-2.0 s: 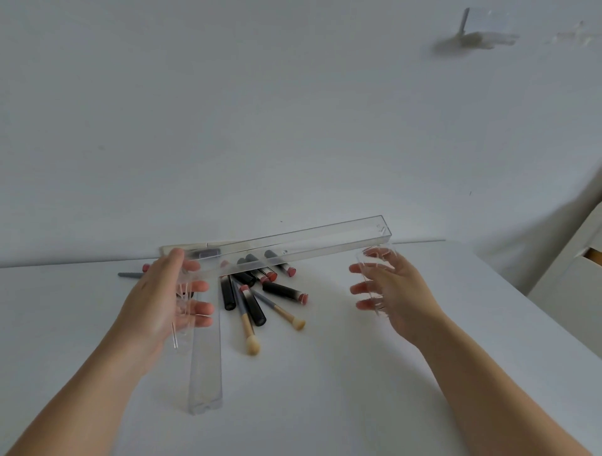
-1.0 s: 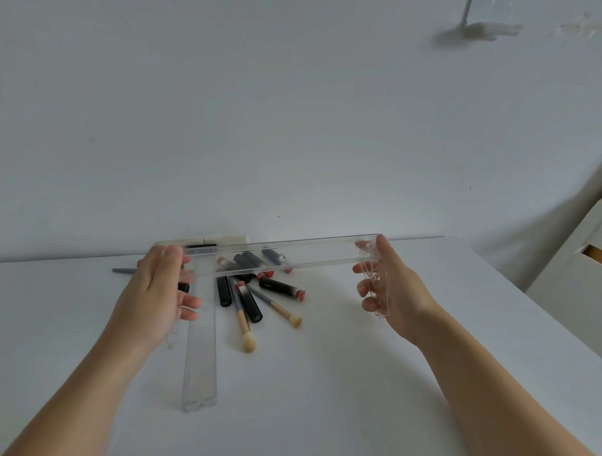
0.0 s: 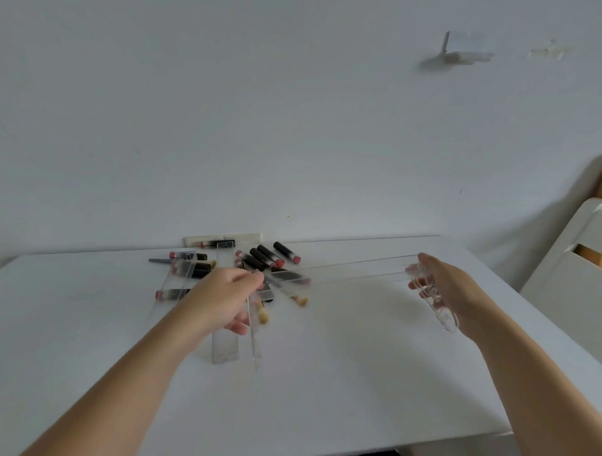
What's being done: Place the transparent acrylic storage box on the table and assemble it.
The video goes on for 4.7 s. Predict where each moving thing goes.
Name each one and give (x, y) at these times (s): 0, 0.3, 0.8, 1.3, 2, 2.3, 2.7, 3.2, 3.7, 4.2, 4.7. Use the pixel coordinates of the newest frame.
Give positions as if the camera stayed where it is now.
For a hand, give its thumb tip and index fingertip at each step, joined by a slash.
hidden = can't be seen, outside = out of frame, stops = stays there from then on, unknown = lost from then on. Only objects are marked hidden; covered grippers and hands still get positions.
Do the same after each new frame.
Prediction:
clear acrylic tray: (337, 274) (327, 284) (310, 276) (313, 273) (308, 270) stops
clear acrylic tray: (167, 293) (167, 293) (148, 336) (127, 383) (267, 260) (300, 278) (317, 267) (306, 281) (303, 286) (303, 286) (300, 290)
clear acrylic side panel: (253, 324) (242, 335) (220, 307) (220, 307) (220, 307) (220, 307) (220, 307) (220, 307) (220, 307) (220, 307) (217, 301)
clear acrylic side panel: (435, 297) (423, 310) (402, 303) (399, 301) (389, 299) stops
left hand: (259, 271)/(265, 281) (245, 286)/(243, 306) (213, 264)/(215, 279) (173, 308)/(157, 283) (280, 271)/(290, 232) (329, 281)/(346, 249) (260, 285)/(257, 249) (249, 301)/(250, 275) (249, 307)/(251, 275) (248, 303)/(250, 278) (238, 291)/(231, 251)
right hand: (419, 258)/(404, 273) (408, 272)/(394, 285) (390, 266)/(379, 277) (390, 267)/(382, 282) (383, 240)/(381, 231) (352, 284)/(353, 253) (383, 271)/(378, 253) (368, 293)/(363, 272) (365, 298)/(358, 276) (364, 300)/(357, 274) (379, 279)/(376, 249)

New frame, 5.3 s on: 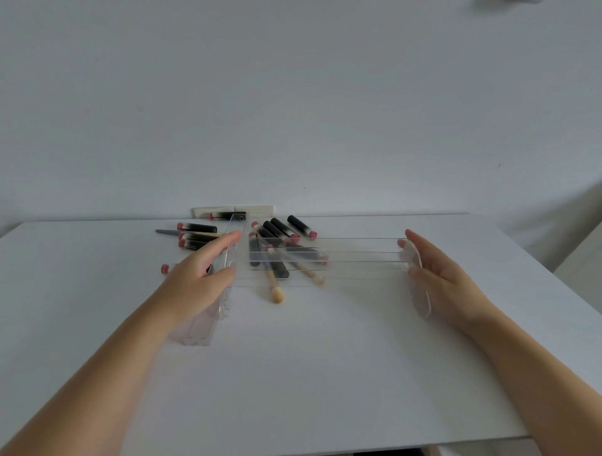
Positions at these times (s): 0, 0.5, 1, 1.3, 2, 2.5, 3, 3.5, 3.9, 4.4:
left hand: (231, 267)/(239, 229) (233, 266)/(244, 231) (231, 259)/(244, 230) (232, 265)/(241, 227) (228, 258)/(238, 232) (228, 261)/(235, 225) (228, 261)/(233, 224) (231, 236)/(240, 235) (229, 236)/(227, 229) (214, 306)/(190, 298)
right hand: (408, 268)/(406, 232) (403, 265)/(404, 230) (386, 282)/(381, 284) (383, 284)/(379, 285) (409, 256)/(395, 257) (407, 261)/(392, 242) (408, 247)/(396, 251) (407, 243)/(405, 261) (406, 242)/(392, 244) (415, 236)/(415, 261)

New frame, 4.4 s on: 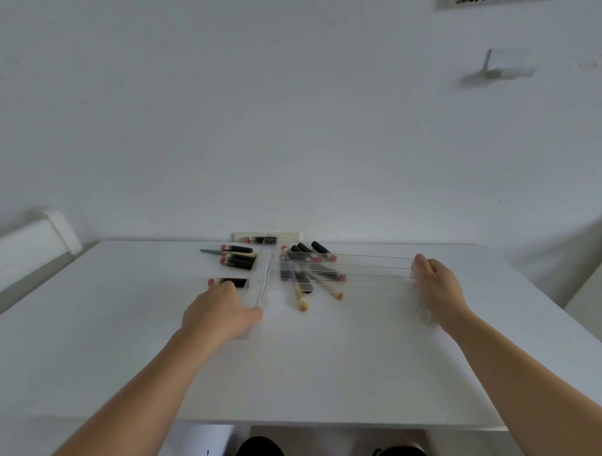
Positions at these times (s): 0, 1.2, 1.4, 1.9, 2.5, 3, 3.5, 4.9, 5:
clear acrylic tray: (253, 290) (345, 276) (348, 281) (346, 290) (343, 293) (341, 298) (343, 300) (339, 313) (339, 314)
left hand: (253, 311)/(234, 304) (289, 285)/(294, 261) (292, 290)/(297, 265) (295, 302)/(296, 279) (299, 302)/(291, 298) (270, 279)/(264, 261) (266, 288)/(267, 277) (259, 306)/(261, 289) (258, 306)/(260, 288)
right hand: (420, 260)/(421, 282) (416, 291)/(417, 266) (417, 298)/(416, 274) (418, 307)/(418, 281) (414, 310)/(412, 289) (417, 310)/(416, 299) (421, 294)/(419, 290) (424, 306)/(425, 309) (424, 306)/(423, 307)

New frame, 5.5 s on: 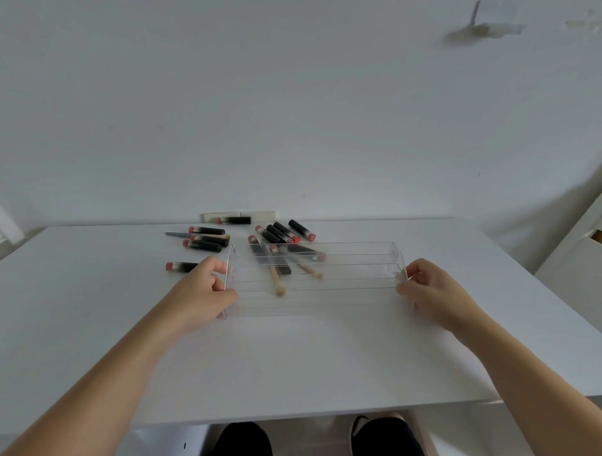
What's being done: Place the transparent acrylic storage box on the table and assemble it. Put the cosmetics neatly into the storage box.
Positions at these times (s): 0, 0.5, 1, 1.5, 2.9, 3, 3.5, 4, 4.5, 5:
clear acrylic tray: (315, 250) (312, 254) (315, 256) (315, 256) (312, 269) stops
clear acrylic tray: (315, 272) (314, 279) (317, 280) (318, 281) (314, 293) stops
clear acrylic tray: (316, 301) (317, 304) (320, 306) (322, 305) (317, 316) stops
bunch of black lipsticks with pink ends: (287, 232) (287, 232) (287, 232) (287, 232) (285, 230) (284, 229) (281, 227) (282, 228) (289, 223) (296, 206)
left hand: (234, 293)/(232, 275) (234, 248)/(237, 258) (236, 250)/(240, 257) (186, 264)/(192, 252) (224, 256)/(222, 241) (224, 257)/(220, 247) (222, 250)/(214, 255) (223, 244)/(208, 248) (222, 240)/(207, 245) (222, 229)/(207, 237)
right hand: (399, 284)/(402, 284) (390, 241)/(385, 253) (390, 244)/(385, 252) (390, 240)/(386, 251) (281, 243)/(295, 237) (281, 241)/(294, 238) (278, 234)/(289, 234) (278, 234)/(290, 237) (285, 233)/(297, 234) (290, 215)/(303, 217)

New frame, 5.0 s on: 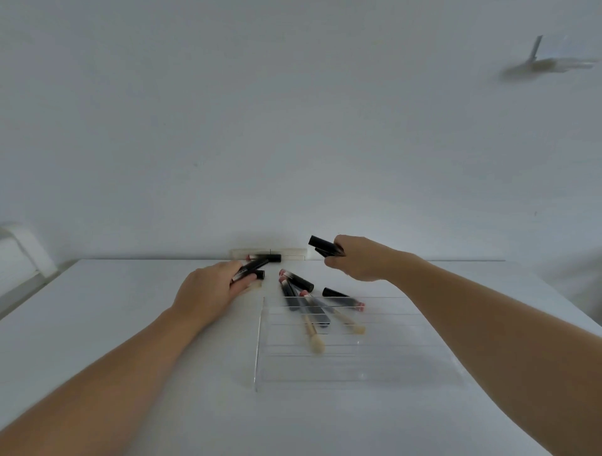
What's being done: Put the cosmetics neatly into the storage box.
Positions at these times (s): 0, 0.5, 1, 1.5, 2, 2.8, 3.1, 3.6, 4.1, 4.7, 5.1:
bunch of black lipsticks with a makeup brush: (240, 275) (300, 258) (338, 283) (341, 290) (339, 307) (333, 330) (330, 329) (330, 328) (330, 322) (325, 317) (325, 317)
bunch of black lipsticks with pink ends: (335, 250) (370, 287) (392, 303) (394, 310) (399, 320) (401, 330) (401, 328) (400, 327) (400, 327) (392, 321) (392, 321)
left hand: (254, 272)/(238, 279) (323, 254)/(302, 263) (359, 281)/(335, 284) (363, 289)/(344, 292) (365, 313)/(345, 306) (350, 350)/(358, 326) (348, 343)/(354, 321) (352, 344)/(358, 302) (348, 322)/(347, 282) (343, 330)/(330, 279) (256, 266)/(260, 262)
right hand: (326, 258)/(340, 261) (358, 291)/(370, 294) (382, 304)/(390, 310) (385, 316)/(383, 315) (389, 334)/(375, 304) (392, 345)/(375, 296) (392, 347)/(377, 297) (393, 345)/(377, 295) (392, 342)/(378, 295) (397, 328)/(380, 289) (377, 280)/(372, 274)

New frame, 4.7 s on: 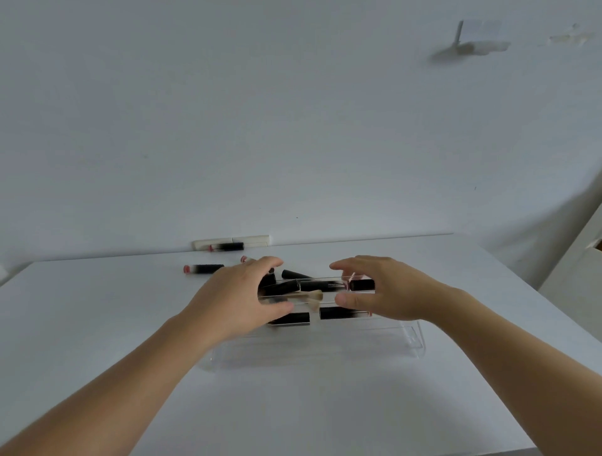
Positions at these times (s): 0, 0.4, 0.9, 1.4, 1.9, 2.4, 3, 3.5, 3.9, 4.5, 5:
bunch of black lipsticks with pink ends: (255, 268) (255, 268) (255, 268) (252, 270) (244, 275) (238, 267) (274, 277) (287, 309) (289, 301) stops
black lipsticks with pink ends and brushes: (297, 276) (297, 276) (297, 276) (287, 276) (282, 275) (287, 252) (340, 276) (338, 306) (343, 302) stops
left hand: (293, 304)/(282, 259) (211, 253)/(216, 249) (233, 274)/(228, 247) (252, 276)/(260, 254) (245, 280)/(252, 268) (243, 268)/(232, 277) (279, 281)/(263, 284) (293, 317)/(280, 308) (292, 300)/(280, 286) (290, 313)/(283, 274) (288, 314)/(275, 266)
right hand: (338, 296)/(329, 264) (322, 256)/(322, 252) (280, 286)/(281, 267) (287, 280)/(279, 270) (281, 279)/(277, 275) (291, 260)/(290, 258) (345, 284)/(338, 287) (334, 315)/(332, 302) (340, 305)/(339, 289) (342, 308)/(339, 274) (344, 293)/(345, 267)

